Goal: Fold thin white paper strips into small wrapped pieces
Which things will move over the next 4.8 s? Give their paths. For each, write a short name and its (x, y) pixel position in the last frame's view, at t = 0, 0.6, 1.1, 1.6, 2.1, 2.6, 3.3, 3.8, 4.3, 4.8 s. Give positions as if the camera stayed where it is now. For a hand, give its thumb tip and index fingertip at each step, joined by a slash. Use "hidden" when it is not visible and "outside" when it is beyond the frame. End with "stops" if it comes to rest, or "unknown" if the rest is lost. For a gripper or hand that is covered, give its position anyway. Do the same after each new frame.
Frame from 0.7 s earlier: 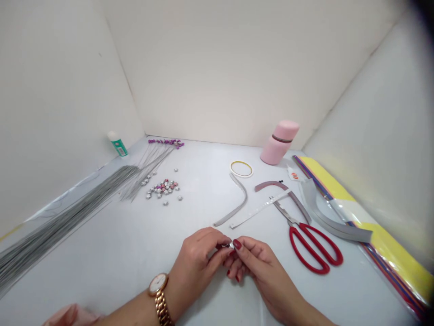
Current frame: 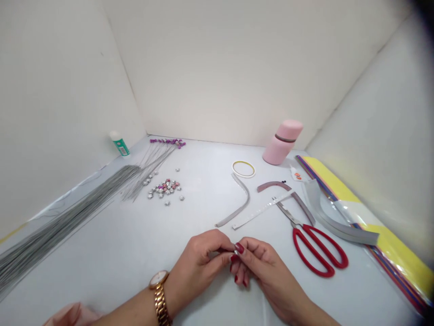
small folded white paper piece: (235, 250) (235, 247) (234, 247) (219, 230) (177, 202) stops
thin white paper strip: (263, 210) (263, 210) (263, 210) (263, 210) (263, 210) (272, 212) (239, 219) (234, 234) (227, 228) (241, 234)
left hand: (233, 257)/(237, 256) (233, 254)/(236, 253) (231, 251)/(238, 248) (214, 229)/(216, 227) (206, 225)/(212, 211) (235, 231)/(240, 233) (190, 201)/(195, 199) (218, 228)/(222, 235) (221, 233)/(226, 232) (226, 241)/(236, 241)
right hand: (236, 243)/(236, 264) (235, 243)/(232, 261) (240, 241)/(234, 261) (238, 242)/(229, 256) (233, 245)/(225, 259) (244, 237)/(240, 255) (258, 231)/(247, 230) (251, 235)/(241, 232) (250, 233)/(242, 233) (247, 237)/(245, 248)

